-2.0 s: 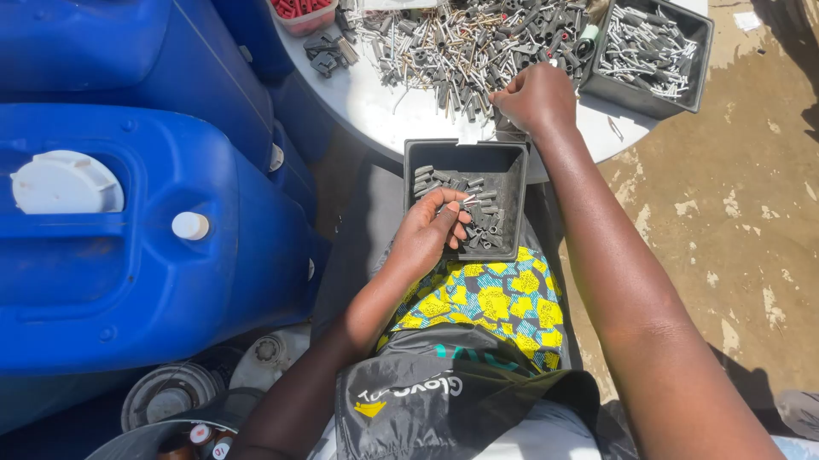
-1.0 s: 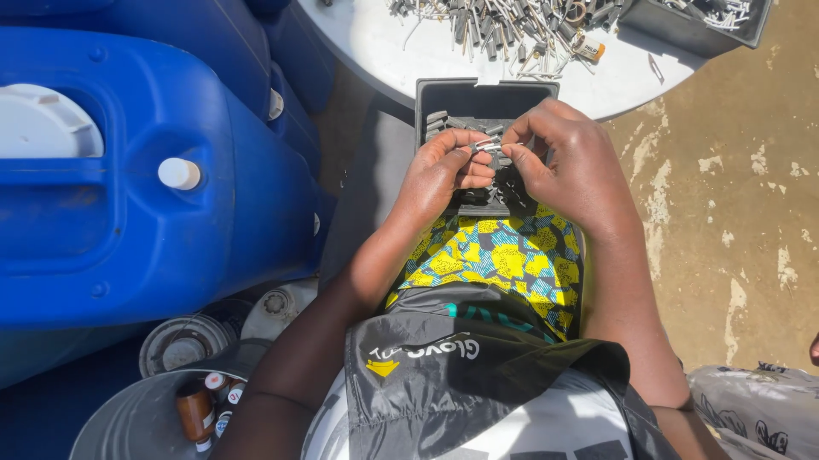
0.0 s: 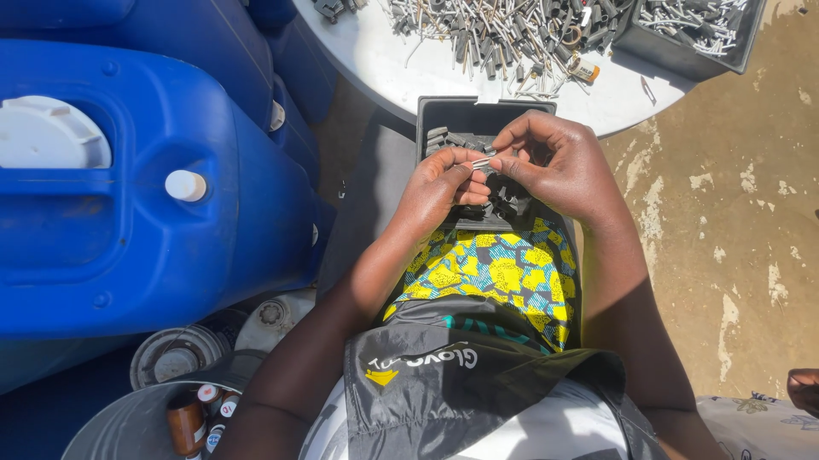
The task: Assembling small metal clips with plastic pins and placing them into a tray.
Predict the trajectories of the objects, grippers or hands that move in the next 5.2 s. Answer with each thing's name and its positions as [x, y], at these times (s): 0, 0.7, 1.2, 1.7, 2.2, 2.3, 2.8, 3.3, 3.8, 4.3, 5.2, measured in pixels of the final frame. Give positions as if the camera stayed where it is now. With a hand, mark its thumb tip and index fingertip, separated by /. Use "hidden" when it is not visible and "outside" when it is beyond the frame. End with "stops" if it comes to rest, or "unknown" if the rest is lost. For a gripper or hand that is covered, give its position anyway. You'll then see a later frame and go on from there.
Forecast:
grey sleeve with metal pins: [476, 164] [476, 159] [463, 155] [471, 161] [480, 162] [480, 164] [473, 166] [479, 168] [495, 168] [498, 165] hidden
left hand: [465, 165]/[480, 157] [464, 165]/[475, 157] [446, 134]/[476, 142] [453, 131]/[483, 151] [460, 134]/[493, 152] [458, 137]/[497, 150] [427, 127]/[478, 119] [456, 136]/[474, 103] [481, 164]/[479, 148] [485, 158]/[481, 141] [482, 151]/[486, 144]
right hand: [500, 162]/[501, 150] [562, 61]/[560, 59] [579, 71]/[579, 54] [536, 174]/[522, 163] [535, 174]/[525, 163] [524, 169]/[520, 160] [505, 170]/[501, 156] [505, 173]/[499, 160] [513, 170]/[506, 160] [515, 170]/[509, 159] [626, 4]/outside

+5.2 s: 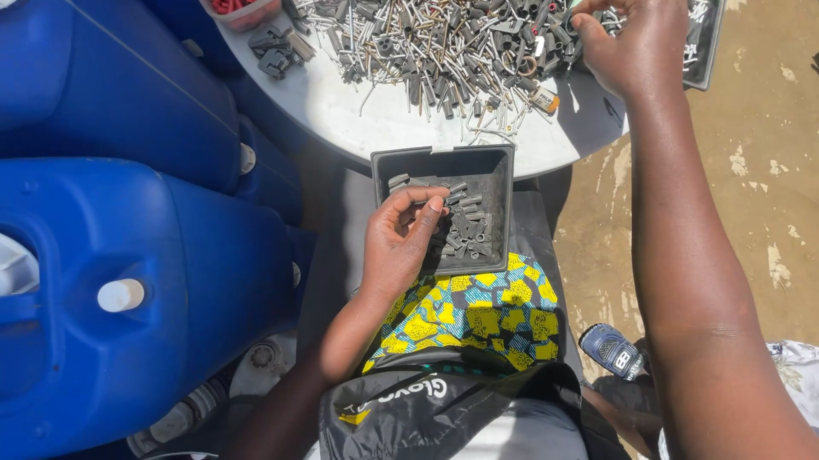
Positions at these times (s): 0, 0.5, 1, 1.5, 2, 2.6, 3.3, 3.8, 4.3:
small bunch of metal pins: hidden hidden hidden hidden hidden hidden [509, 37] [531, 35] [429, 190]
left hand: [442, 207]/[446, 196] [446, 213]/[448, 200] [444, 214]/[448, 205] [439, 218]/[446, 208] [437, 222]/[443, 209] [436, 223]/[443, 211] [437, 229]/[444, 219] [438, 223]/[444, 210] [437, 204]/[437, 187]
right hand: [584, 23]/[585, 13] [512, 73]/[508, 78] [451, 65]/[460, 59] [488, 66]/[482, 67] [479, 45]/[482, 45] [488, 43]/[473, 49] [483, 57]/[486, 57] [492, 46]/[502, 45] [443, 216]/[442, 203]

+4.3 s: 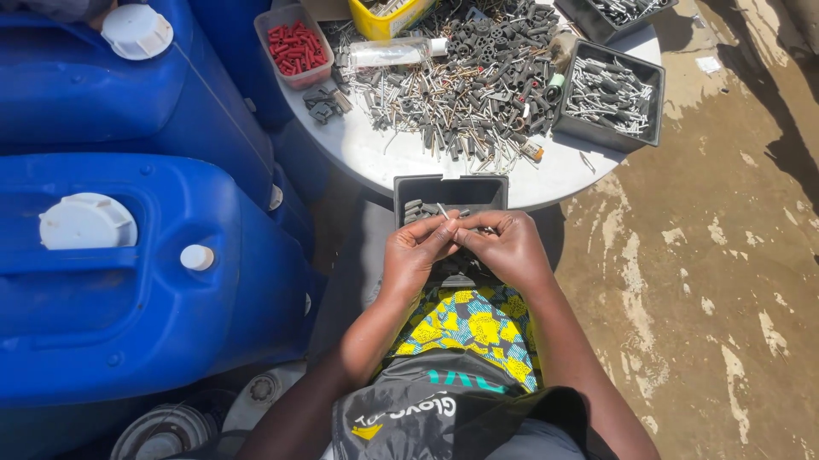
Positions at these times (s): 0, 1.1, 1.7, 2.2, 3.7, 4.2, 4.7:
small bunch of metal pins: [447, 215] [464, 225] [446, 215] [445, 215] [469, 240] [486, 223] [494, 221]
left hand: [453, 225]/[452, 214] [457, 222]/[457, 216] [438, 211]/[442, 200] [429, 211]/[436, 198] [463, 239]/[462, 228] [439, 215]/[445, 198] [427, 211]/[433, 197]
right hand: [457, 236]/[456, 226] [479, 226]/[462, 211] [457, 213]/[447, 205] [441, 226]/[447, 207] [477, 237]/[473, 228] [500, 226]/[498, 219] [502, 230]/[504, 215]

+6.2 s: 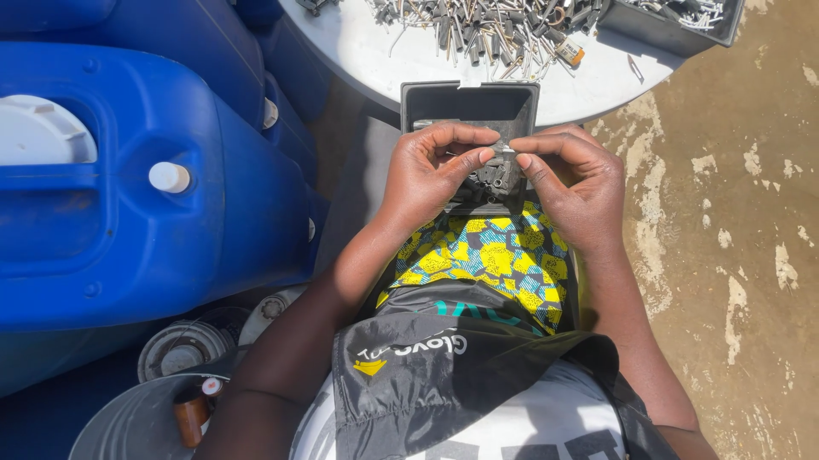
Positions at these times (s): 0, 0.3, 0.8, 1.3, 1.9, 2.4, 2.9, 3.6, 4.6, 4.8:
grey sleeve with metal pins: [495, 148] [499, 146] [494, 137] [487, 142] [491, 146] [486, 146] [474, 141] [479, 148] [461, 145] [465, 146]
left hand: [487, 154]/[489, 137] [491, 149]/[490, 132] [482, 137]/[481, 117] [476, 144]/[474, 124] [478, 148]/[474, 126] [473, 153]/[474, 130] [463, 150]/[464, 124] [469, 151]/[466, 128] [455, 148]/[450, 132] [453, 152]/[454, 136]
right hand: [524, 153]/[518, 143] [524, 151]/[520, 141] [514, 146]/[513, 139] [502, 148]/[503, 133] [502, 151]/[512, 134] [501, 158]/[512, 130] [479, 216]/[473, 212] [452, 245]/[451, 235] [520, 108]/[523, 100] [497, 30]/[489, 22]

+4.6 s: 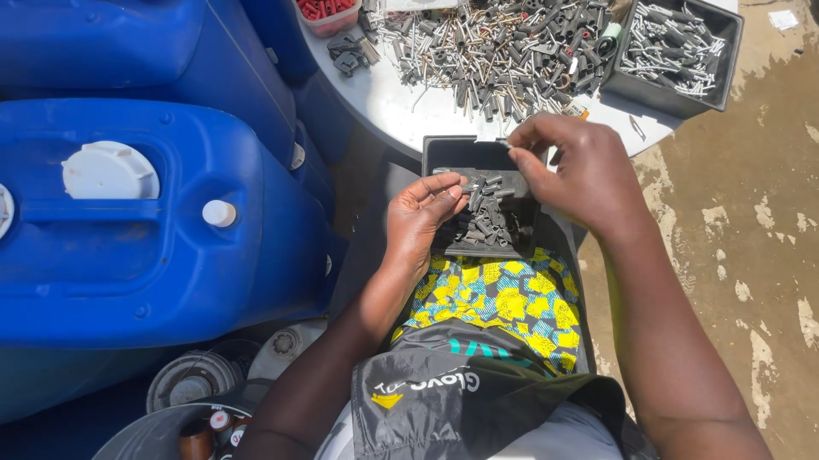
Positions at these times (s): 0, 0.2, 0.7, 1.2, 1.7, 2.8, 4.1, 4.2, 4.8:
grey sleeve with metal pins: [466, 189] [470, 190] [466, 189] [465, 184] [476, 188] [481, 200] [481, 195] [479, 196] [471, 192]
short silver metal pin: hidden hidden hidden [503, 84] [501, 173] hidden hidden hidden hidden
right hand: [520, 160]/[522, 152] [498, 88]/[491, 81] [482, 104]/[482, 94] [498, 100]/[504, 76] [499, 174]/[512, 158] [495, 206]/[493, 203] [493, 202]/[490, 188] [492, 203]/[487, 191] [541, 134]/[544, 141]

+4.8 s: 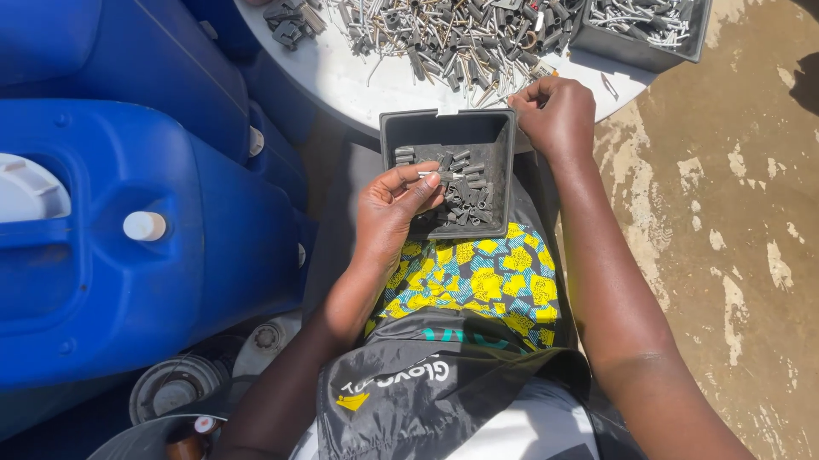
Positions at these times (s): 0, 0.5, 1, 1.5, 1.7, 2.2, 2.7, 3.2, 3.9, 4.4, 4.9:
grey sleeve with metal pins: [443, 176] [445, 177] [442, 173] [438, 168] [435, 168] [426, 183] [457, 191] [463, 184] [465, 191] [463, 190] [457, 183]
long bent silver pin: hidden hidden hidden [465, 164] [475, 170] [495, 178] [494, 171] [459, 163] [456, 162] [468, 161] [458, 165]
left hand: [434, 182]/[436, 166] [436, 182]/[438, 168] [431, 179]/[435, 166] [427, 176]/[431, 156] [425, 179]/[428, 154] [413, 190]/[426, 162] [446, 203]/[446, 179] [457, 190]/[453, 174] [463, 201]/[471, 181] [465, 198]/[468, 176] [458, 189]/[449, 166]
right hand: [519, 102]/[523, 108] [526, 101]/[522, 96] [520, 104]/[515, 98] [500, 179]/[498, 173] [512, 186]/[510, 180] [525, 194]/[533, 183] [518, 189]/[519, 177] [482, 179]/[480, 175] [476, 188]/[472, 181] stops

